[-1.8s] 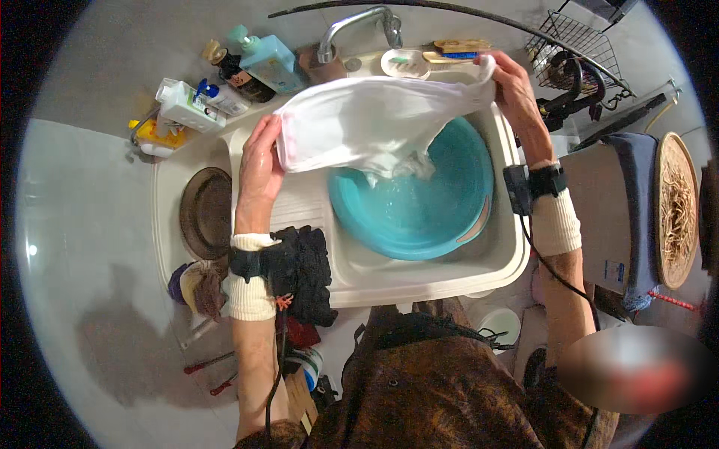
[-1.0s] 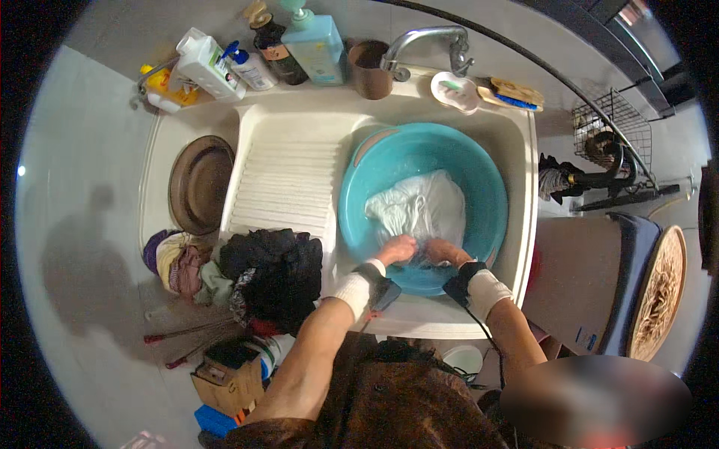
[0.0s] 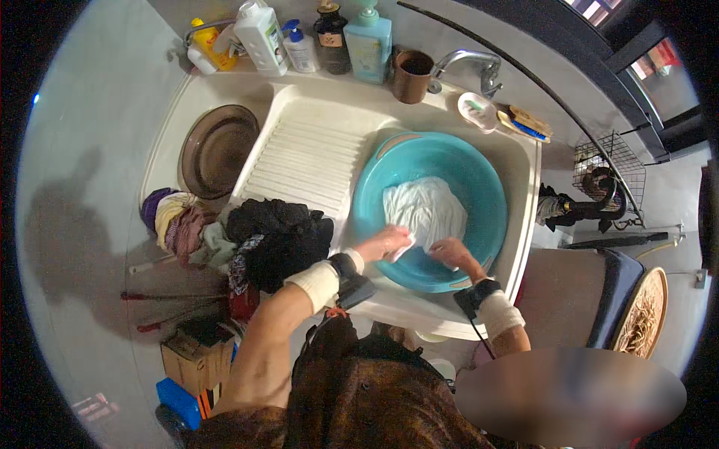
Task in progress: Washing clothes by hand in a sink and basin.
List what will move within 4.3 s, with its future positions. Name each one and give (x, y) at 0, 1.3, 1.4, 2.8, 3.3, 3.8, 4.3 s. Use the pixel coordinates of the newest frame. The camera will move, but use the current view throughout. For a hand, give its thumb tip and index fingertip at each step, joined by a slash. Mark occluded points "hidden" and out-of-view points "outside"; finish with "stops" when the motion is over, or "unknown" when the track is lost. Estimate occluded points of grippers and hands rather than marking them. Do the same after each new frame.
white tank top: (425, 211) (426, 218) (433, 215) (411, 235) (433, 220) (425, 232) (428, 230)
left hand: (409, 236)/(408, 238) (414, 234)/(413, 229) (422, 223)/(422, 214) (398, 190)/(394, 195) (383, 139)/(390, 147) (409, 187)/(409, 172) (397, 173)/(403, 177)
right hand: (439, 249)/(436, 246) (444, 232)/(441, 221) (445, 232)/(441, 217) (435, 205)/(438, 202) (473, 222)/(474, 214) (407, 231)/(407, 218) (454, 210)/(451, 202)

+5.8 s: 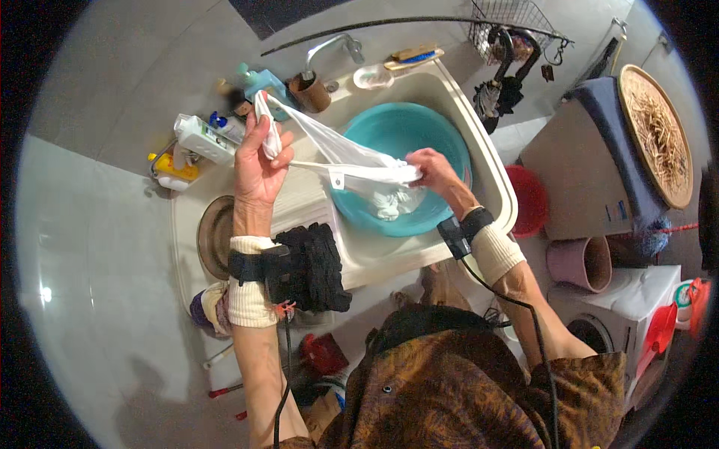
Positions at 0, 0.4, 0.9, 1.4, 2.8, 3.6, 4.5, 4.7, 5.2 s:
white tank top: (365, 174) (368, 199) (366, 170) (334, 109) (395, 170) (402, 110) (408, 175) (387, 192) (395, 171)
left hand: (265, 121)/(267, 98) (263, 149)/(265, 120) (260, 148)/(258, 125) (201, 36)/(214, 19) (372, 149)/(367, 151) (384, 130)/(381, 126) (362, 180)/(358, 178) (363, 181)/(360, 178) (394, 192)/(373, 164)
right hand: (411, 154)/(413, 158) (390, 224)/(387, 223) (416, 123)/(405, 125) outside (403, 161)/(406, 161) (424, 52)/(406, 26) (427, 150)/(427, 143) (411, 195)/(412, 191) (403, 165)/(394, 165)

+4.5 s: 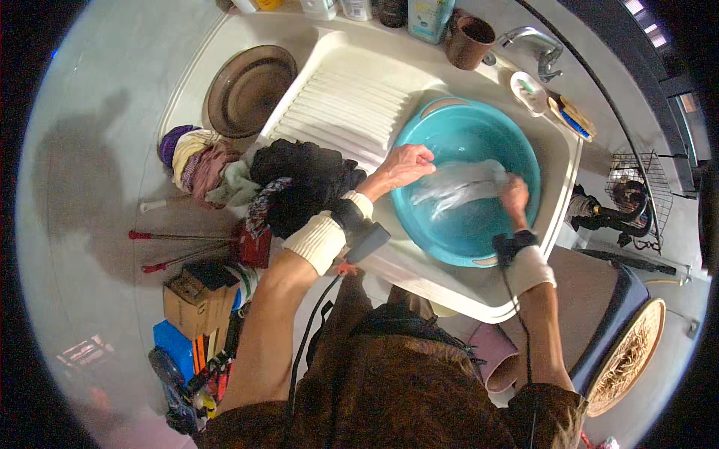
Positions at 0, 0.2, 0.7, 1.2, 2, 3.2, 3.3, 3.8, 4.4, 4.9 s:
white tank top: (461, 185) (431, 182) (467, 190) (498, 173) (468, 173) hidden hidden (497, 229) (473, 211) (454, 197)
left hand: (436, 171)/(432, 162) (437, 173)/(433, 164) (447, 202)/(453, 161) (483, 169)/(497, 150) (487, 160)/(477, 144) (509, 136)/(517, 161) (525, 155)/(525, 181) (503, 236)/(493, 234) (486, 227)/(482, 221) (440, 173)/(437, 175)
right hand: (495, 185)/(500, 179) (448, 204)/(451, 201) (479, 194)/(470, 183) (544, 204)/(521, 192) (459, 202)/(475, 179) (488, 192)/(491, 178) (481, 212)/(482, 193) (452, 252)/(458, 241) (414, 235)/(415, 230) (479, 178)/(472, 183)

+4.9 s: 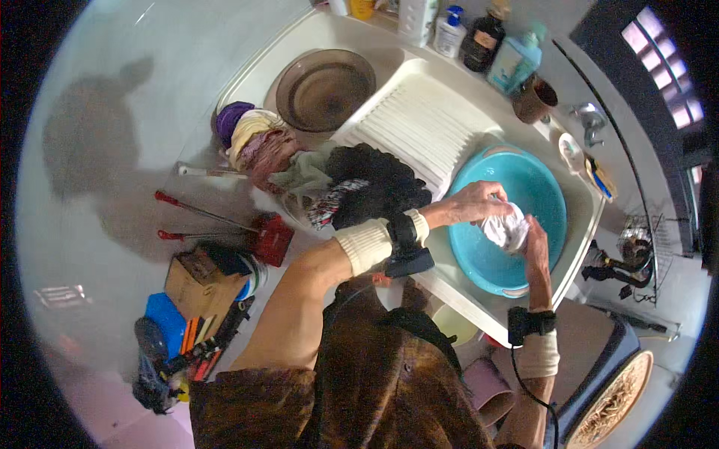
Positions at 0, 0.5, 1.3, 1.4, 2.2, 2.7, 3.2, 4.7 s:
white tank top: (504, 228) (429, 144) (310, 136) (321, 166) stops
pale green cloth: (303, 180) (289, 185) (224, 156) (230, 158) (188, 272) hidden hidden hidden
black garment: (371, 174) (371, 174) (371, 174) (371, 174) (371, 174) (371, 174) (371, 174) (455, 177)
left hand: (503, 205)/(496, 206) (342, 167)/(338, 135) (198, 151)/(207, 136) (208, 156)/(212, 142) (170, 281)/(166, 271) (164, 271)/(165, 266) (276, 234)/(281, 217) (354, 215)/(360, 194)
right hand: (526, 215)/(517, 219) (444, 153)/(438, 150) (308, 137)/(314, 131) (318, 180)/(334, 167) (198, 282)/(186, 268) (187, 286)/(188, 276) (322, 224)/(327, 213) (485, 183)/(479, 174)

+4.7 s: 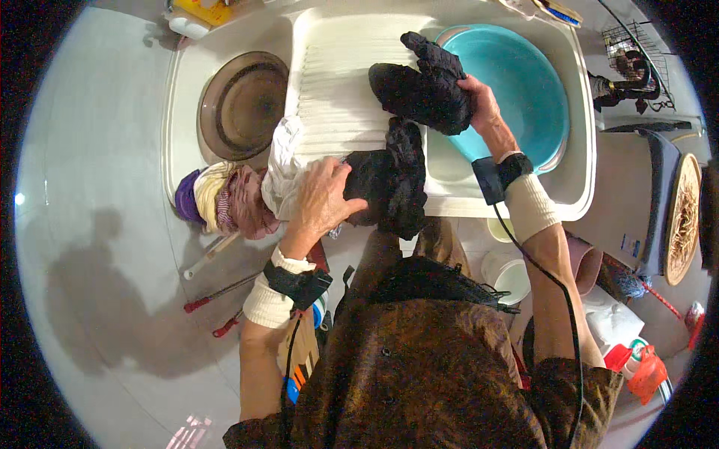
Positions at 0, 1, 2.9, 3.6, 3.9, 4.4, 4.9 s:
black garment: (425, 90) (507, 89) (490, 88) stops
black twisted garment: (368, 185) (371, 94) stops
brown translucent basin: (246, 107) (246, 107) (213, 102) (412, 76) (450, 88) (435, 79) (246, 73)
left hand: (356, 197)/(347, 173) (493, 91)/(480, 55) (176, 123)/(174, 111) (324, 45)/(313, 35) (393, 44)/(381, 31) (358, 42)/(350, 34) (187, 97)/(184, 90)
right hand: (460, 78)/(447, 72) (527, 89)/(505, 64) (268, 41)/(276, 39) (498, 73)/(502, 75) (516, 99)/(514, 96) (519, 91)/(513, 82) (347, 12)/(349, 7)

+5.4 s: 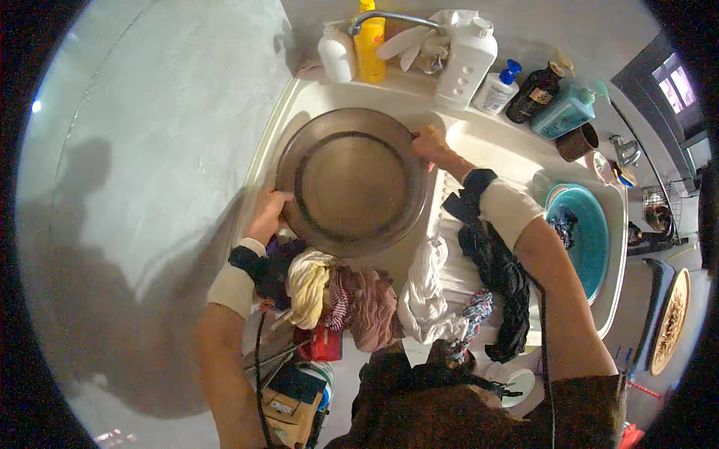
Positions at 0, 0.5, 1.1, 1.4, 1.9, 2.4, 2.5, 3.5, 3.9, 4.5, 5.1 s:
black garment: (564, 227) (564, 227) (564, 227) (540, 247) (575, 246) (564, 255) (554, 263) (576, 249) (557, 258) (574, 241) (548, 254)
brown translucent basin: (353, 181) (359, 194) (405, 199) stops
left hand: (281, 212)/(280, 197) (305, 202)/(306, 206) (490, 190)/(483, 183) (558, 241)/(551, 228) (544, 231)/(538, 232) (535, 254)/(533, 251) (530, 270)/(529, 260) (553, 279)/(550, 271) (552, 247)/(539, 234) (557, 226)/(559, 227) (557, 257)/(544, 235)
right hand: (403, 146)/(399, 144) (406, 171)/(407, 171) (551, 212)/(549, 204) (536, 249)/(531, 242) (584, 233)/(579, 232) (568, 264)/(568, 257) (552, 250)/(553, 242) (583, 269)/(578, 265) (546, 254)/(542, 247) (562, 230)/(561, 227) (551, 258)/(549, 253)

